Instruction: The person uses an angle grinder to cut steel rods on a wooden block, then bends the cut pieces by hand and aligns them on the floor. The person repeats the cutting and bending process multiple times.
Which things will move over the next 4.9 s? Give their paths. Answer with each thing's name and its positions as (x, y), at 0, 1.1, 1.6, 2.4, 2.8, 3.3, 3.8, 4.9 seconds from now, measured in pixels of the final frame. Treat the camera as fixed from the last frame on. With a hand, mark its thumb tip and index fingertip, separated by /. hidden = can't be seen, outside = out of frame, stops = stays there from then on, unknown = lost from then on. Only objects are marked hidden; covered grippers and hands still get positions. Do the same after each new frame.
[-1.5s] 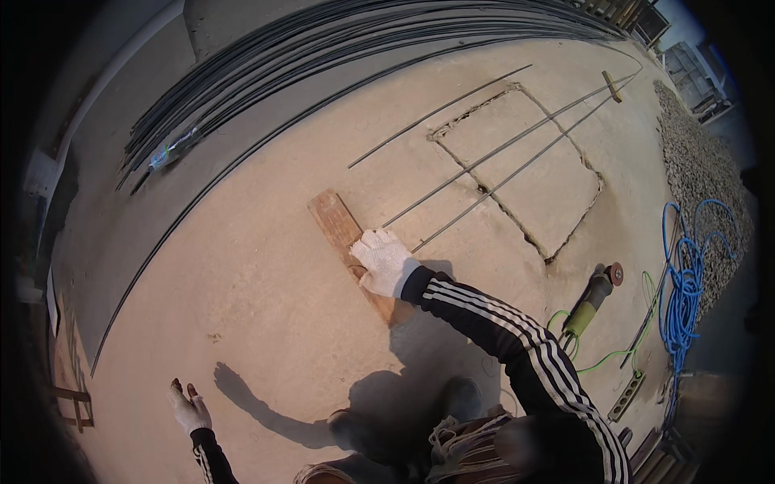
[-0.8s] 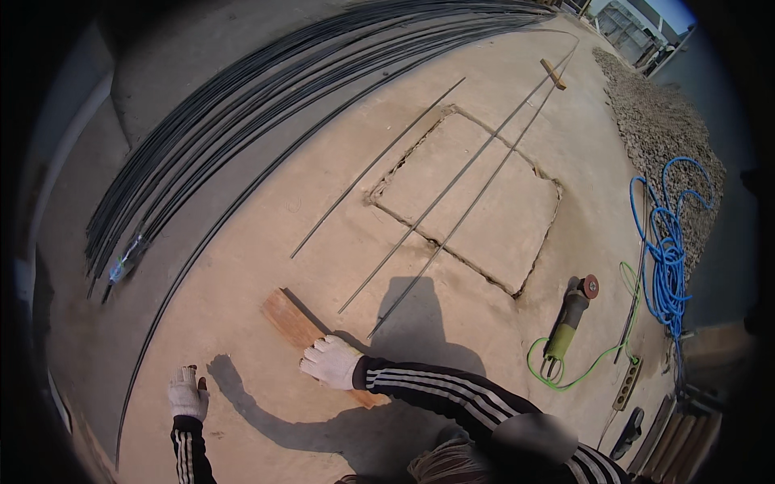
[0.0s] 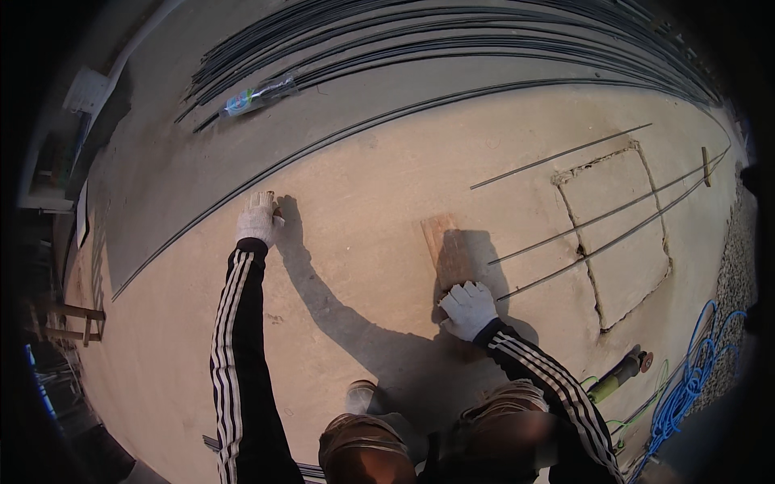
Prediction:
pair of long bent steel rods: (406, 111) (446, 100) (428, 115) (554, 131) (535, 185) (531, 216) (503, 246) (575, 230)
left hand: (275, 213)/(270, 195) (241, 198)/(250, 178) (226, 219)/(234, 198) (282, 254)/(273, 258) (473, 269)/(454, 269) (464, 275)/(460, 266) (330, 332)/(318, 304) (347, 334)/(332, 334)
right hand: (447, 320)/(445, 305) (441, 311)/(444, 295) (534, 274)/(527, 246) (631, 290)/(631, 277) (662, 287)/(661, 283) (519, 338)/(527, 321) (490, 328)/(496, 313) (486, 284)/(489, 274)

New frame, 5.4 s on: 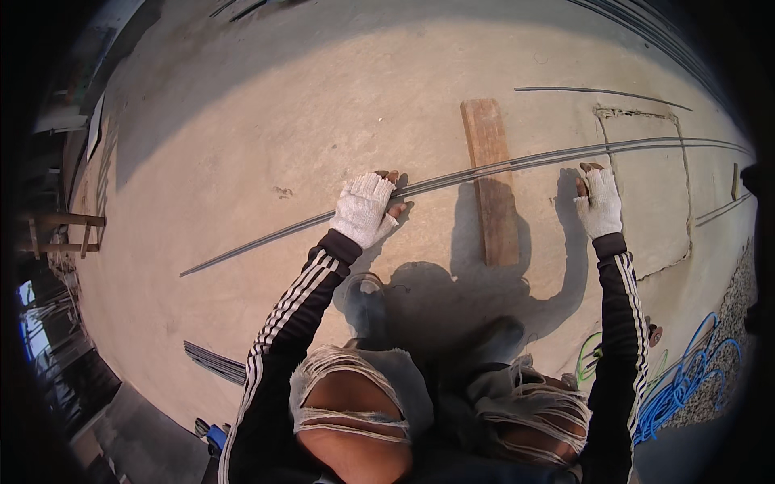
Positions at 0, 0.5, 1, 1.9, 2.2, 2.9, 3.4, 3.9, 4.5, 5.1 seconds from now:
pair of long bent steel rods: (533, 159) (537, 159) (484, 165) (475, 153) (436, 158) (441, 163) (442, 162) (444, 161) (448, 160) (532, 149)
left hand: (400, 207)/(392, 174) (268, 245)/(260, 238) (304, 201)/(294, 197) (319, 198)/(318, 202) (246, 217)/(256, 210) (256, 210)/(260, 208) (252, 209)/(251, 207) (246, 217)/(240, 216) (245, 216)/(240, 216) (237, 220)/(235, 221)
right hand: (582, 185)/(584, 168) (413, 201)/(407, 186) (495, 175)/(490, 160) (489, 186)/(496, 155) (406, 168)/(400, 154) (421, 164)/(416, 158) (417, 161)/(413, 160) (426, 161)/(419, 158) (433, 159)/(422, 157) (415, 170)/(407, 166)

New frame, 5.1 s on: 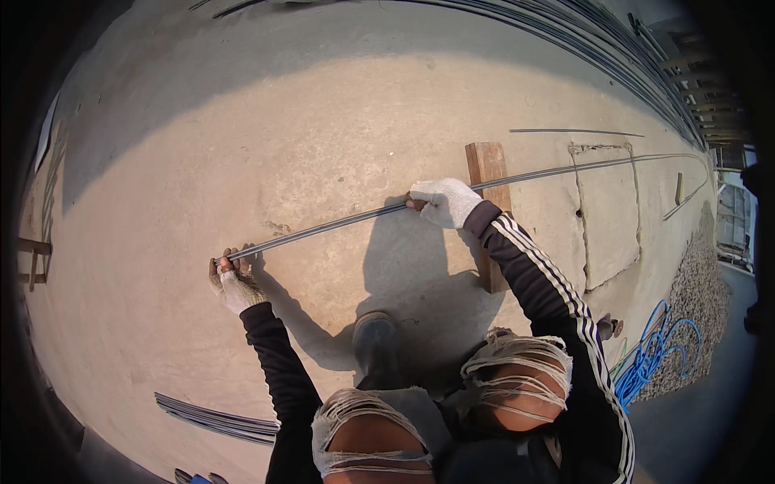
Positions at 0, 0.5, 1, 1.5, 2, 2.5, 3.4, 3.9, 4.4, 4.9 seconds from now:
pair of long bent steel rods: (509, 180) (524, 176) (534, 172) (537, 167) (537, 167) (537, 167) (537, 167) (449, 174) stops
short straight steel rod: (579, 131) (579, 131) (579, 131) (579, 131) (576, 129) (559, 120) (419, 209) (373, 207) stops
left hand: (221, 259)/(213, 259) (216, 261)/(214, 258) (214, 260)/(211, 252) (212, 222)/(200, 212) (528, 131)/(523, 117) (517, 128)/(512, 113) (314, 256)/(300, 245) (235, 259)/(239, 255) (233, 257)/(229, 248) (230, 259)/(223, 250)
right hand: (423, 207)/(414, 202) (408, 207)/(401, 204) (484, 207)/(484, 192) (542, 249)/(544, 249) (517, 224)/(521, 230) (517, 222)/(521, 229) (515, 208)/(503, 198) (468, 196)/(453, 188) (473, 197)/(458, 187) (474, 199)/(446, 182)

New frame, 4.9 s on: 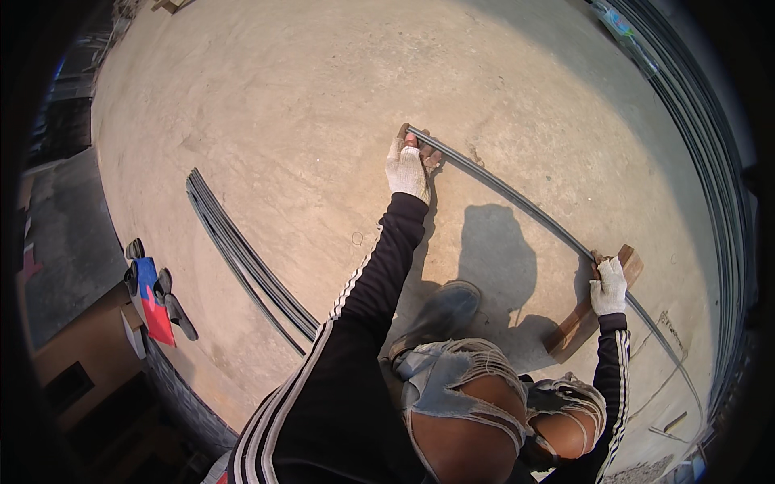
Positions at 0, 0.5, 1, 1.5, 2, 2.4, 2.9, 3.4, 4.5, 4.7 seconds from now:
pair of long bent steel rods: (581, 248) (582, 248) (585, 252) (586, 253) (585, 252) (586, 253) (585, 253) (629, 302) (636, 306) (622, 290)
short straight steel rod: (536, 211) (538, 204) (541, 199) (542, 199) (540, 203) (541, 217) (540, 216) (547, 230) stops
left hand: (412, 137)/(405, 125) (401, 135)/(408, 123) (400, 129)/(419, 128) (400, 127)/(416, 135) (403, 128)/(416, 126) (403, 128)/(414, 120) (399, 128)/(411, 129) (391, 123)/(390, 128) (384, 118)/(387, 119) (381, 118)/(388, 118)
right hand: (599, 280)/(596, 252) (599, 277)/(599, 258) (599, 278)/(600, 262) (598, 278)/(600, 262) (597, 279)/(600, 259) (597, 279)/(598, 257) (595, 281)/(596, 259) (583, 270)/(584, 262) (614, 301)/(624, 289) (617, 326)/(626, 317)

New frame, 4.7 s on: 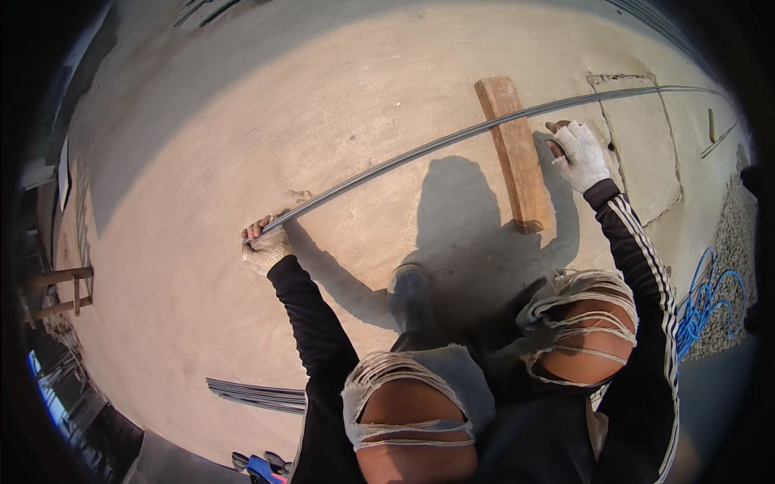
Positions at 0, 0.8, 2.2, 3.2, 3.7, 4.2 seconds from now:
pair of long bent steel rods: (533, 111) (539, 107) (630, 94) stops
short straight steel rod: (424, 149) (418, 143) (533, 112) stops
left hand: (242, 240)/(243, 237) (226, 248)/(241, 217) (446, 105)/(423, 89) (490, 52)/(453, 42) (466, 33)/(449, 33) outside
right hand: (555, 144)/(552, 128) (593, 225)/(597, 217) (569, 300)/(570, 300) (590, 159)/(592, 157) (646, 183)/(648, 180) (695, 150)/(696, 148)

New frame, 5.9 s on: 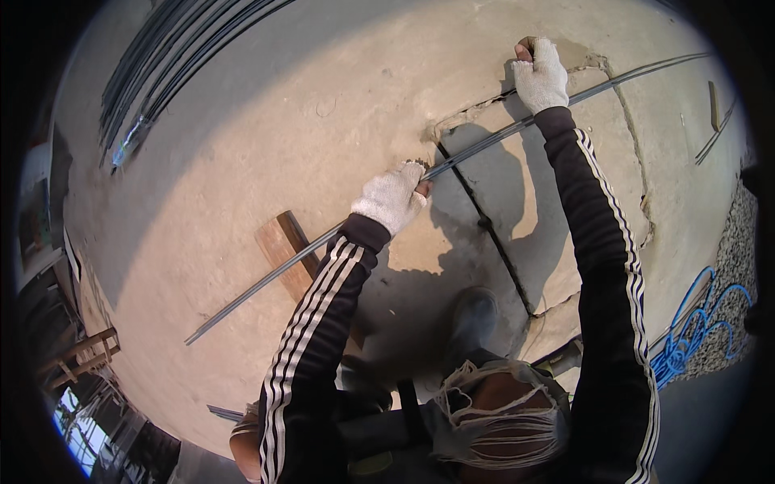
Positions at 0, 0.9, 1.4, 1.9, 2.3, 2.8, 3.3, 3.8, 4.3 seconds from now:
pair of long bent steel rods: (460, 156) (481, 156) (477, 159) (473, 160) (469, 163) (471, 160) (467, 162) (460, 163) (468, 160)
right hand: (518, 49)/(523, 44) (459, 170)/(459, 163) (451, 171)/(454, 162) (451, 167)/(452, 160) (457, 187)/(456, 183) (455, 166)/(457, 160) (454, 172)/(455, 163) (451, 167)/(455, 162) (469, 182)/(471, 179)

